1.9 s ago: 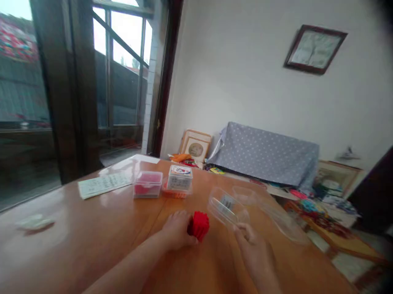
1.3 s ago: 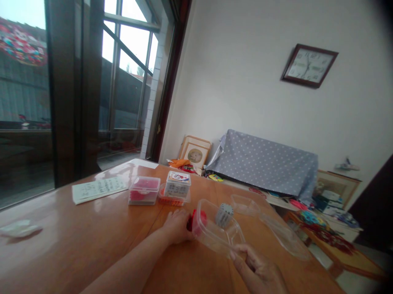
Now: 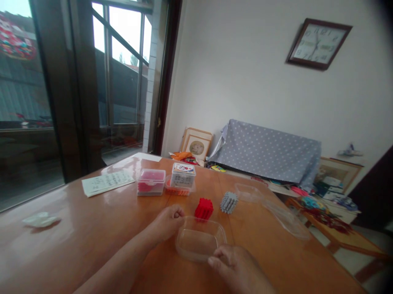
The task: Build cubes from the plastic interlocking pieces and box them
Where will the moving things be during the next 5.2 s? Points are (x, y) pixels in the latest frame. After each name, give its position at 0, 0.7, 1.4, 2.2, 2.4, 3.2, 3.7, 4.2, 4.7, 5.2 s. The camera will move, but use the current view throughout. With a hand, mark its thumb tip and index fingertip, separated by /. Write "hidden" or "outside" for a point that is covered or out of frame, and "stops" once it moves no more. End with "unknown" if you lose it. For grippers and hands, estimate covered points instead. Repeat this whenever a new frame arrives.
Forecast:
red interlocking piece: hidden hidden (205, 204) (194, 229) (191, 235) (187, 239) stops
right hand: (213, 261)/(214, 267) (218, 214)/(218, 202) (206, 210)/(207, 196) (196, 242)/(197, 229) (194, 248)/(196, 239) (193, 250)/(193, 240) (211, 206)/(211, 199) (202, 211)/(206, 193) stops

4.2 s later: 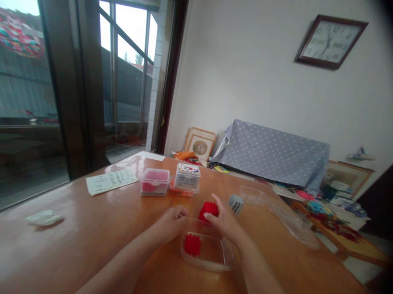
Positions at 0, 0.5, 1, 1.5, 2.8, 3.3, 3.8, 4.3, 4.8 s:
red interlocking piece: (210, 208) (211, 208) (210, 208) (210, 207) hidden (194, 243) stops
left hand: (186, 219)/(187, 221) (187, 220)/(188, 222) (188, 219)/(188, 222) (188, 219)/(188, 223) (191, 223)/(188, 226) (192, 223)/(190, 226) (194, 223)/(190, 226) (190, 224)/(189, 226) (191, 223)/(189, 227)

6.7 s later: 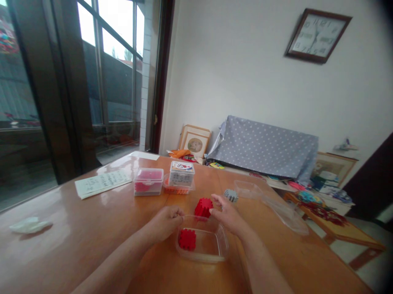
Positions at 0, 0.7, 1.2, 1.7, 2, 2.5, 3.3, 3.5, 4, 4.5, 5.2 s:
red interlocking piece: (206, 203) (207, 202) (193, 235) (188, 238) stops
red interlocking piece: hidden hidden hidden hidden hidden hidden (207, 204) (207, 204) (209, 204) (211, 213) (215, 230)
left hand: (183, 219)/(184, 221) (183, 219)/(184, 221) (186, 220)/(185, 222) (186, 220)/(185, 223) (184, 220)/(184, 222) (185, 220)/(185, 222) (188, 211)/(184, 213) (191, 209)/(189, 210) (204, 210)/(206, 196) unknown
right hand: (212, 210)/(211, 196) (209, 208)/(208, 198) (195, 248)/(196, 234) (190, 250)/(191, 233) (202, 238)/(197, 236) (199, 237)/(196, 235) (231, 213)/(228, 219) (232, 212)/(229, 220) (229, 210)/(227, 220) (229, 207)/(226, 219) (228, 207)/(224, 218)

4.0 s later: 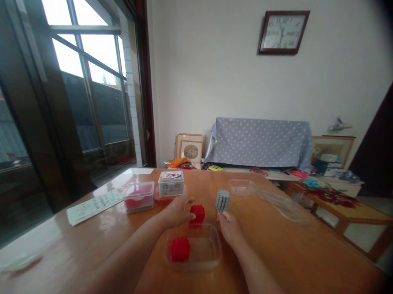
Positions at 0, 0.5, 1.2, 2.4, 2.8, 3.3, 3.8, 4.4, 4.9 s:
red interlocking piece: (197, 210) (199, 219) (201, 235) (203, 249) (203, 249) (203, 249) (203, 249) hidden hidden
red interlocking piece: hidden hidden (197, 211) (197, 211) (196, 212) (196, 209) (201, 235) (206, 247) (206, 253)

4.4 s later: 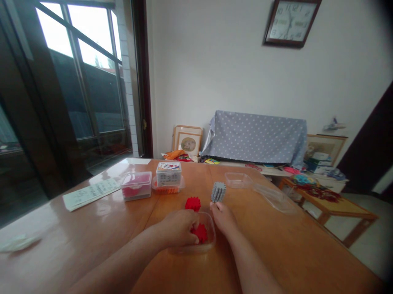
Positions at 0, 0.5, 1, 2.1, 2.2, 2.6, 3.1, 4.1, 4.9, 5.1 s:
clear plastic container: (193, 234) (193, 234) (193, 234) (183, 233) (182, 233) (181, 235) (186, 244) (199, 255) stops
red interlocking piece: (200, 233) (200, 245) stops
stack of red interlocking pieces: (193, 204) (193, 204) (193, 204) (193, 204) (193, 204) (193, 204) (193, 204) hidden (195, 209) (196, 212)
left hand: (196, 242)/(194, 232) (192, 231)/(193, 228) (186, 205)/(187, 207) (173, 202)/(173, 209) (173, 202)/(173, 209) (175, 205)/(174, 214) (183, 212)/(182, 218) unknown
right hand: (212, 203)/(213, 214) (211, 203)/(212, 214) (211, 203)/(213, 215) (208, 205)/(207, 212) (208, 205)/(207, 210) (206, 204)/(206, 203) (210, 212)/(211, 219) (218, 207)/(220, 218) stops

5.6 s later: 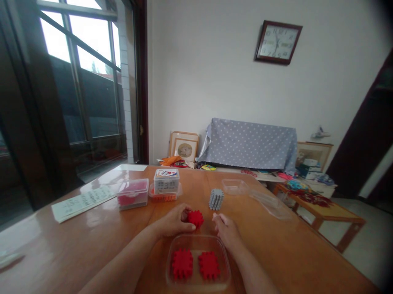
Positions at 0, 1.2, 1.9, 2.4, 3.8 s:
red interlocking piece: (195, 216) (207, 250) (209, 262) stops
left hand: (195, 229)/(193, 215) (203, 266)/(201, 241) (207, 276)/(202, 260) (195, 261)/(201, 274) (196, 228)/(195, 210)

